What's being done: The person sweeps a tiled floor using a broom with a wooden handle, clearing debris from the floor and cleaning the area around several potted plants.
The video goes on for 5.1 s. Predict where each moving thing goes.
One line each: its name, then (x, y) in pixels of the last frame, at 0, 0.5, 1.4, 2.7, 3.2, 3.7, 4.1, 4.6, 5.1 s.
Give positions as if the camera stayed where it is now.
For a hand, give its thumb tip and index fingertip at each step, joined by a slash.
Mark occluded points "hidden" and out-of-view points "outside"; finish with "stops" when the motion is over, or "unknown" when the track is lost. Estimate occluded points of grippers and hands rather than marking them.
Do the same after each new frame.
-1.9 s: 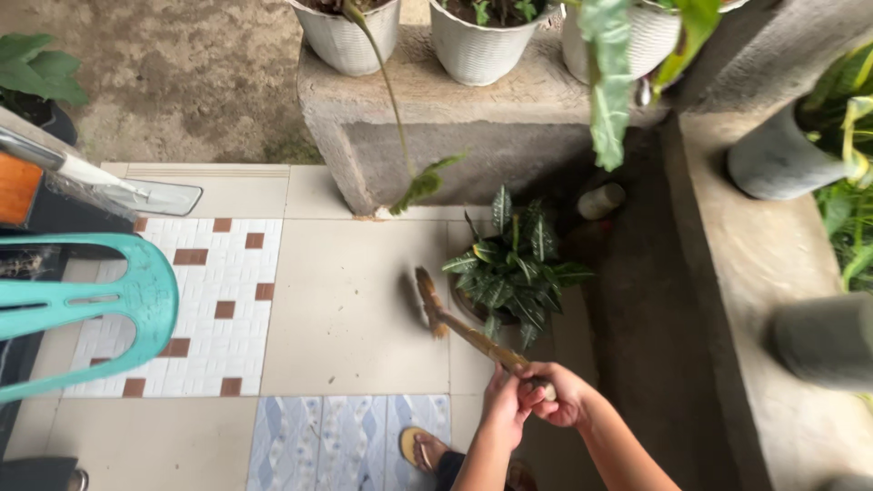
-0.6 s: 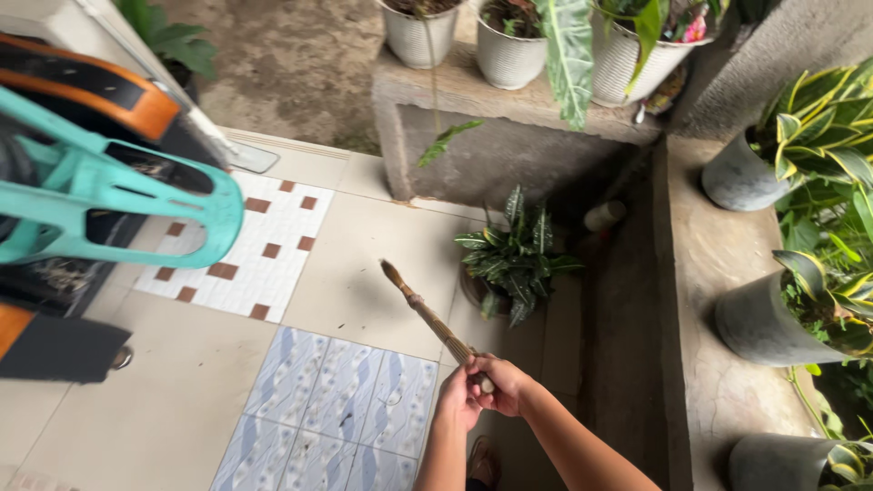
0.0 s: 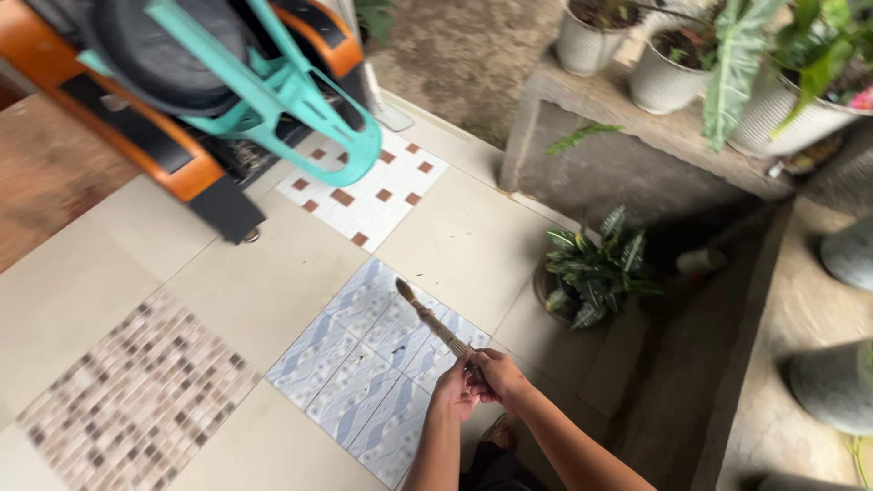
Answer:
broom with wooden handle: (436, 325) (410, 349) outside (378, 451) (393, 302) (386, 381) (396, 290) (366, 346) (363, 221)
left hand: (466, 350)/(475, 360) (439, 347)/(449, 349) (397, 449)/(402, 446) (413, 407)/(421, 407) (431, 329)/(431, 324) (425, 338)/(432, 344) (428, 311)/(433, 309) (416, 347)/(419, 337) (409, 207)/(417, 204)
right hand: (475, 354)/(465, 358) (457, 354)/(453, 367) (406, 440)/(416, 451) (420, 399)/(418, 411) (436, 328)/(431, 332) (431, 336)/(430, 344) (432, 313)/(428, 317) (423, 348)/(427, 350) (405, 208)/(410, 204)

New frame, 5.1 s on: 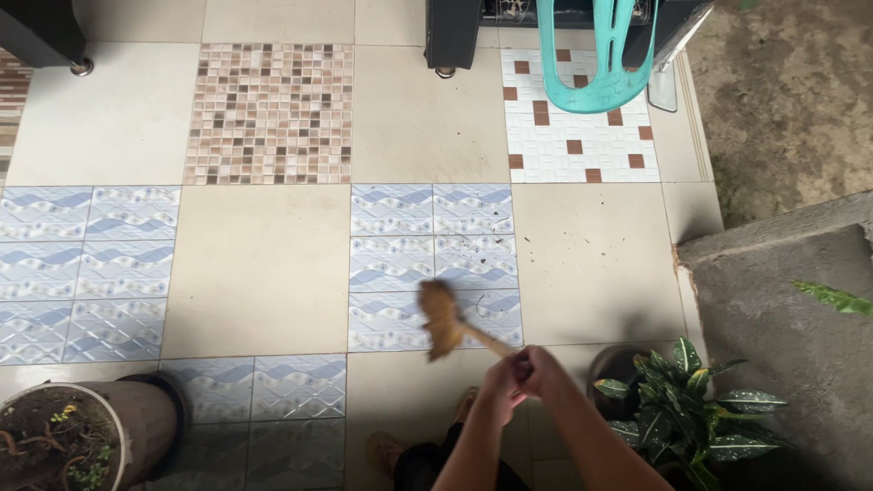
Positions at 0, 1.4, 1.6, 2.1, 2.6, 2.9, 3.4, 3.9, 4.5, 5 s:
broom with wooden handle: (468, 329) outside (318, 459) outside (297, 456) (284, 456) (249, 464) (286, 432) (257, 406) (270, 411)
left hand: (517, 356)/(527, 361) outside outside outside outside outside outside outside (308, 442)/(308, 445) outside/(266, 485)
right hand: (514, 352)/(521, 354) outside outside outside outside outside outside outside (305, 447)/(300, 454) outside

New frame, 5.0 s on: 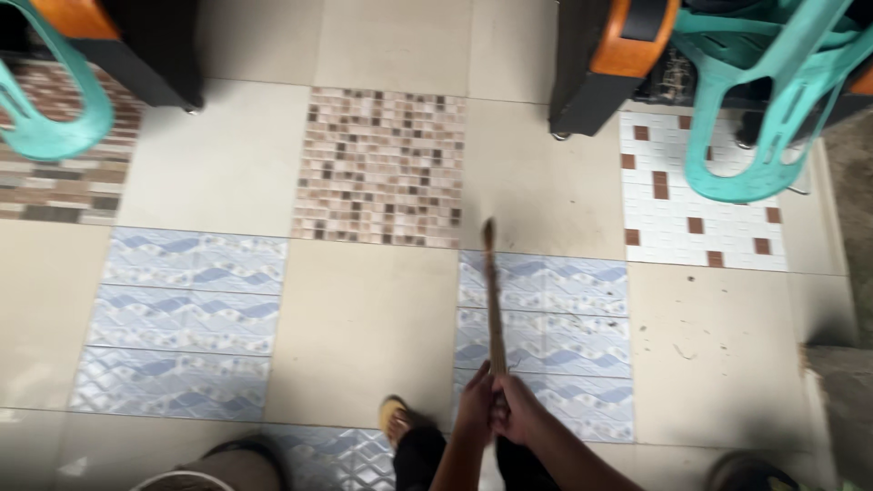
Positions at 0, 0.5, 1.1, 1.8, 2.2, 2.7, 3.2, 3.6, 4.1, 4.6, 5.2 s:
broom with wooden handle: (494, 303) (300, 369) (390, 287) (439, 252) (452, 223) (440, 248) (474, 252) (421, 243) (564, 240) (398, 151) (424, 162)
left hand: (492, 379)/(491, 365) (358, 394)/(357, 396) (389, 351)/(397, 342) (467, 299)/(466, 302) (437, 283)/(448, 274) (479, 291)/(478, 295) (467, 319)/(467, 307) (454, 293)/(456, 296) (543, 289)/(546, 289) (418, 215)/(417, 210) (447, 214)/(446, 222)
right hand: (492, 385)/(501, 392) (358, 394)/(367, 409) (388, 360)/(387, 366) (467, 306)/(462, 308) (437, 295)/(432, 302) (475, 299)/(468, 301) (467, 324)/(463, 333) (461, 298)/(457, 307) (539, 301)/(534, 305) (420, 206)/(417, 215) (449, 222)/(440, 219)

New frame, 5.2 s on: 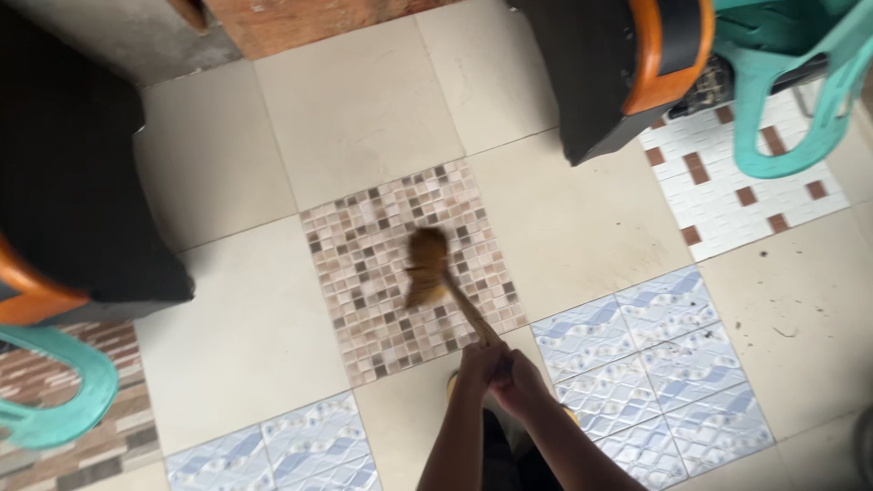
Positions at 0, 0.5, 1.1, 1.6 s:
broom with wooden handle: (454, 289) (391, 287) (539, 244) (492, 264)
left hand: (501, 341)/(500, 348) (422, 351)/(423, 345) (557, 293)/(556, 297) (522, 323)/(523, 323)
right hand: (506, 350)/(498, 354) (428, 352)/(424, 363) (552, 301)/(552, 302) (526, 329)/(523, 335)

